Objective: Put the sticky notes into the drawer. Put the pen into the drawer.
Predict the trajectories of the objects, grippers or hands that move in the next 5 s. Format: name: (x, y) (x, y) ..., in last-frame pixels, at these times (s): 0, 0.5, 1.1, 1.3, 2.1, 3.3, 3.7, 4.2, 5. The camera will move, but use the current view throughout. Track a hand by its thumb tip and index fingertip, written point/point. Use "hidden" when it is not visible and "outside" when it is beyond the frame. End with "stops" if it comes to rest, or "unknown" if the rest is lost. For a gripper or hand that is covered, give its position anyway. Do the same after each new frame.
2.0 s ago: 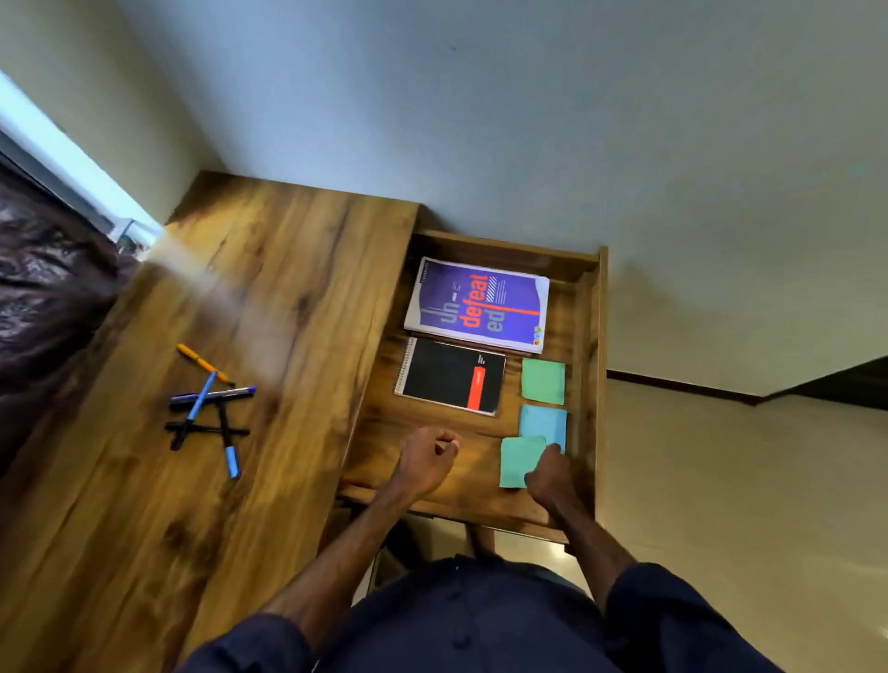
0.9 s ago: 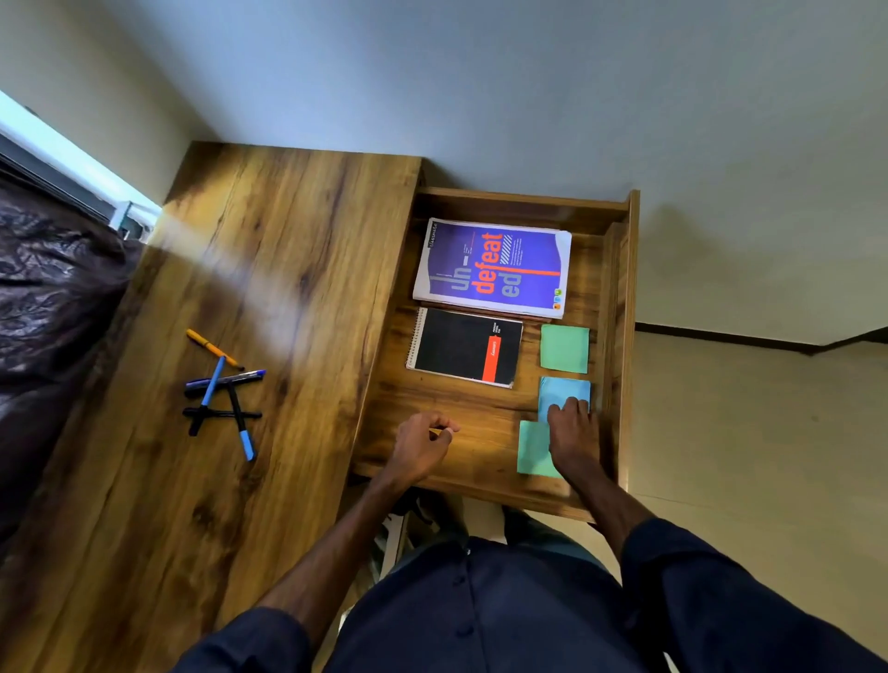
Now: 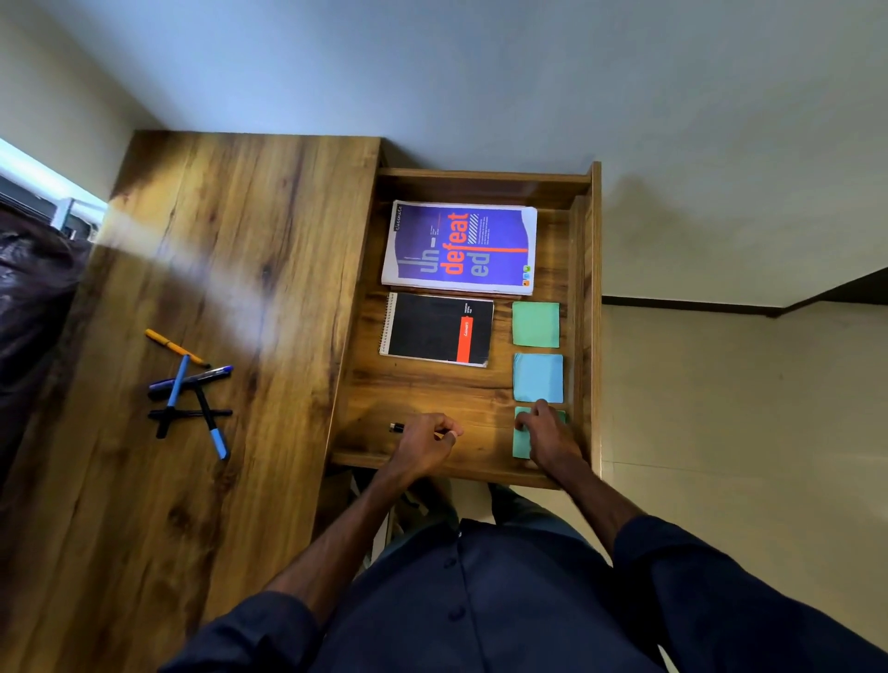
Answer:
black pen with blue cap: (209, 420) (209, 420) (209, 420) (209, 420) (207, 418) (215, 445) (347, 411) (381, 423) (392, 429)
blue pen with black cap: (173, 395) (173, 395) (173, 395) (173, 395) (173, 395) (194, 364) (403, 370) (429, 412) (429, 414)
left hand: (452, 432)/(458, 428) (443, 427)/(448, 425) (245, 427)/(256, 418) (187, 453)/(198, 443) (197, 434)/(192, 443) (171, 443)/(184, 441) (319, 398)/(326, 402) (364, 407)/(364, 408) (374, 416)/(375, 415)
right hand: (525, 448)/(518, 423) (515, 425)/(507, 411) (282, 384)/(276, 383) (243, 405)/(235, 405) (231, 408)/(238, 411) (198, 370)/(195, 367) (403, 381)/(399, 373) (433, 414)/(430, 418) (428, 418)/(425, 417)

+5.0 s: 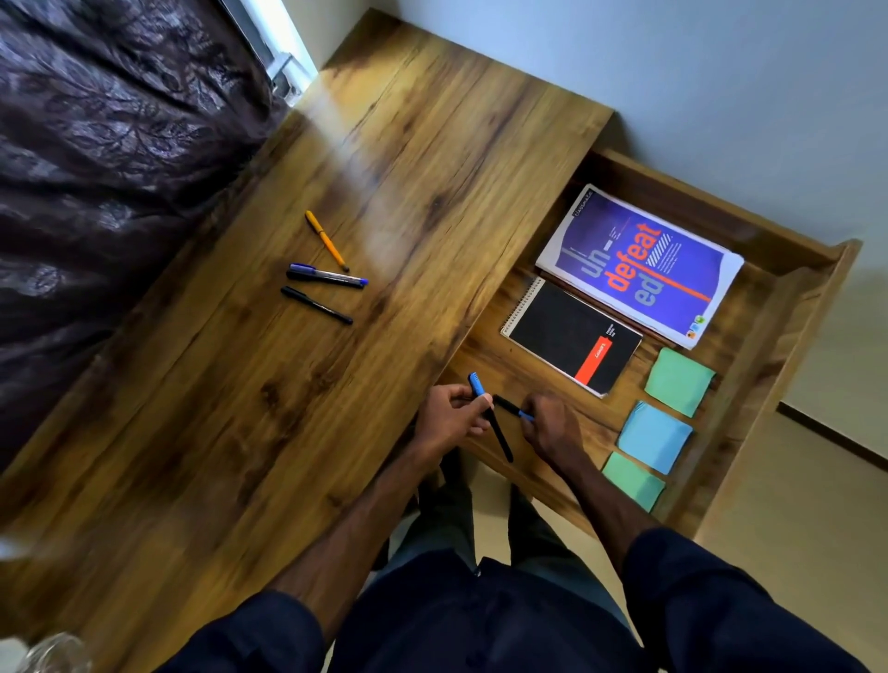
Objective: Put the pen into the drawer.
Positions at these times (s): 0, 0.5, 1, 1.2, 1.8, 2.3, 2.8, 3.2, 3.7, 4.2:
black pen with blue cap: (491, 416) (486, 418) (486, 415) (497, 408) (535, 405) (533, 412) (526, 414) (529, 413) (525, 412) hidden
left hand: (487, 399)/(485, 396) (483, 400)/(479, 396) (482, 396)/(478, 392) (492, 389)/(486, 390) (476, 392)/(472, 383) (473, 404)/(474, 398) (475, 402)/(477, 397) (475, 400)/(479, 394) (474, 393)/(477, 387) (373, 328)/(379, 324)
right hand: (523, 420)/(521, 417) (518, 419)/(518, 417) (517, 412)/(515, 419) (505, 388)/(497, 401) (531, 405)/(531, 399) (529, 418)/(529, 413) (526, 419)/(524, 414) (529, 419)/(528, 413) (517, 396)/(519, 396) (390, 317)/(401, 322)

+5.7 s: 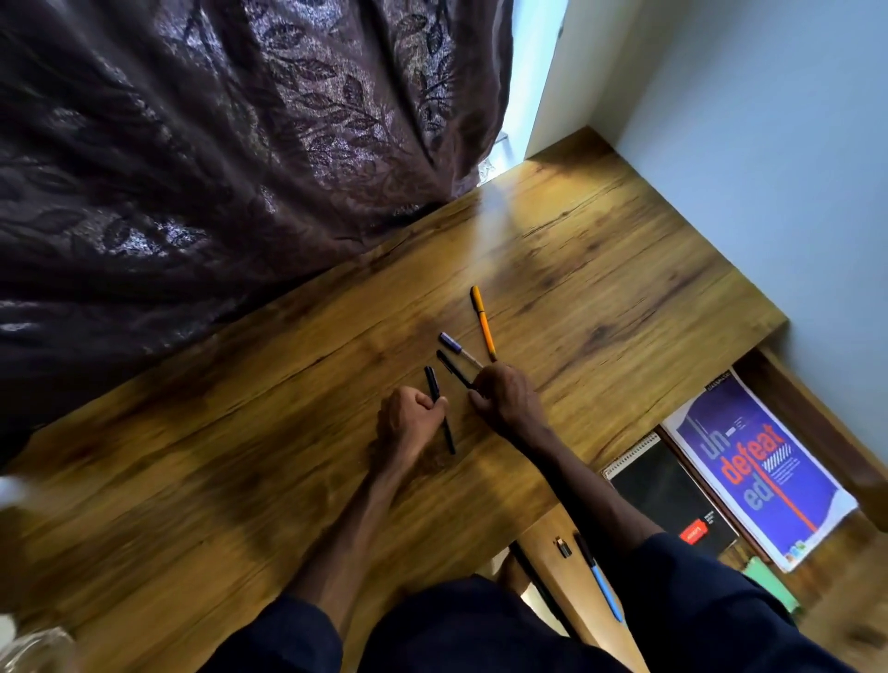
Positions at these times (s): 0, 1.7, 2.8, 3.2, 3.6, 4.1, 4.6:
black pen: (440, 409) (606, 543) (603, 546) (605, 549) (658, 546) (644, 574) (640, 570)
black pen: (465, 380) (625, 565) stops
left hand: (446, 399)/(431, 404) (616, 538)/(606, 534) (613, 541)/(604, 538) (616, 545)/(603, 536) (665, 546)/(643, 532) (611, 548)/(604, 550) (602, 549)/(597, 550)
right hand: (472, 391)/(476, 389) (648, 585)/(640, 580) (638, 581)/(632, 579) (636, 570)/(633, 572) (673, 569)/(668, 550) (648, 584)/(647, 580) (652, 582)/(643, 575)

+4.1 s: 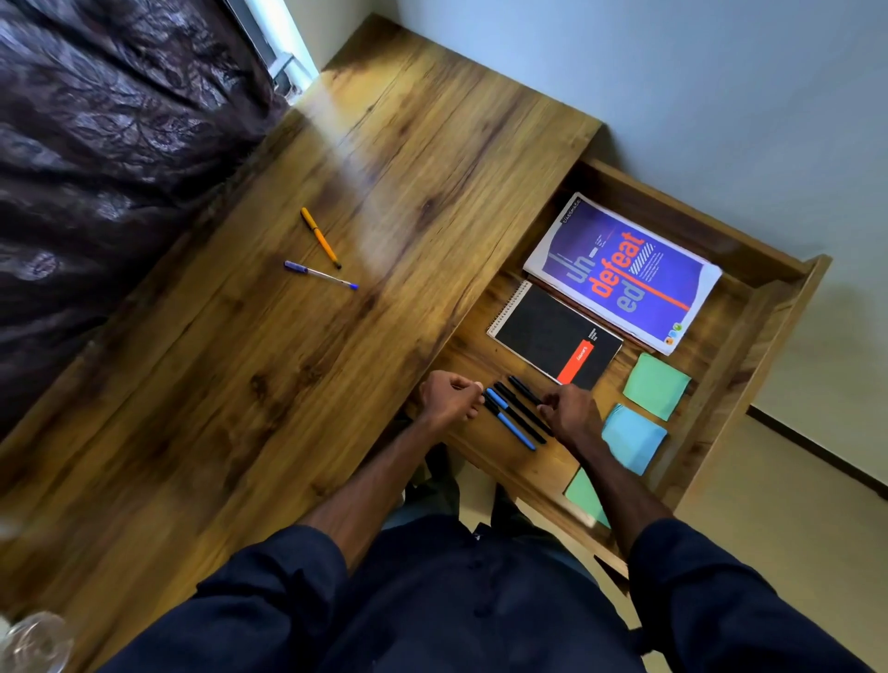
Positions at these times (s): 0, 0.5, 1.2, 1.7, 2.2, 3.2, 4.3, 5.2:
clear pen with blue cap: (322, 275) (322, 275) (322, 275) (322, 275) (322, 275) (319, 275) (474, 341) (488, 369)
orange pen: (320, 237) (320, 237) (320, 237) (320, 237) (320, 237) (338, 233) (548, 391) (544, 394)
left hand: (478, 385)/(476, 389) (471, 388)/(471, 392) (472, 389)/(472, 390) (461, 337)/(456, 356) (308, 286)/(307, 303) (315, 257)/(305, 273) (475, 337)/(471, 352) (493, 369)/(491, 375)
right hand: (540, 408)/(541, 406) (543, 405)/(538, 403) (542, 405)/(538, 402) (491, 319)/(491, 327) (359, 287)/(354, 285) (338, 251)/(340, 243) (554, 397)/(548, 397) (553, 398)/(549, 396)

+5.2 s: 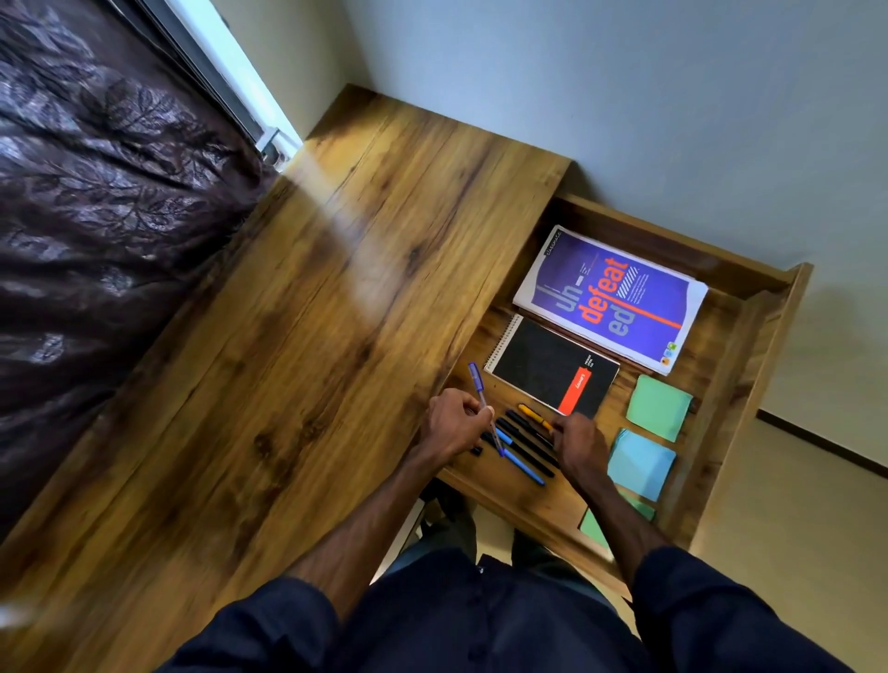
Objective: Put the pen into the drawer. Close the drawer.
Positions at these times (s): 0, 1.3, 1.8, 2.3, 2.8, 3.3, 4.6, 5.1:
clear pen with blue cap: (486, 408) (555, 416) (558, 416) (551, 416) (552, 415) (564, 421) stops
wooden drawer: (608, 389) (608, 389) (608, 389) (608, 389) (608, 389) (608, 389) (590, 391) (569, 367)
left hand: (489, 408)/(488, 415) (509, 422)/(513, 424) (494, 429)/(495, 427) (486, 428)/(489, 425) (486, 429)/(489, 428) (526, 445)/(528, 442) (738, 486)/(763, 528) (650, 455)/(664, 462)
right hand: (555, 430)/(551, 428) (545, 412)/(546, 411) (560, 416)/(556, 418) (555, 416)/(552, 418) (558, 414)/(556, 416) (585, 419)/(582, 418) (743, 426)/(716, 440) (721, 358)/(681, 401)

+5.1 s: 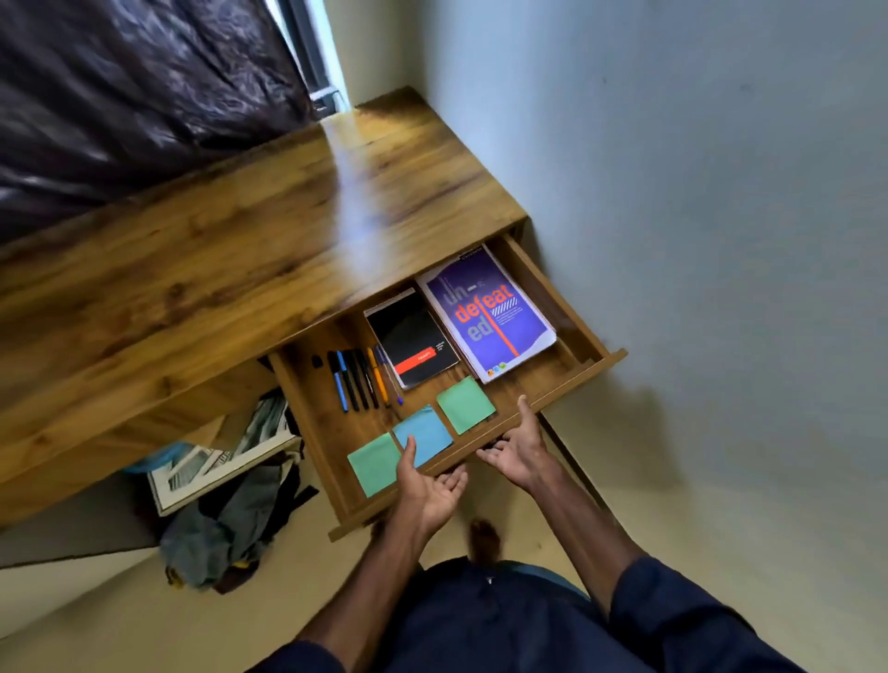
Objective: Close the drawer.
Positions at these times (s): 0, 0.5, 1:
wooden drawer: (433, 364) (399, 312) (403, 310)
left hand: (421, 433)/(446, 461) (337, 336)/(381, 365) (326, 290)/(348, 307)
right hand: (519, 394)/(490, 426) (451, 286)/(439, 332) (416, 235)/(411, 285)

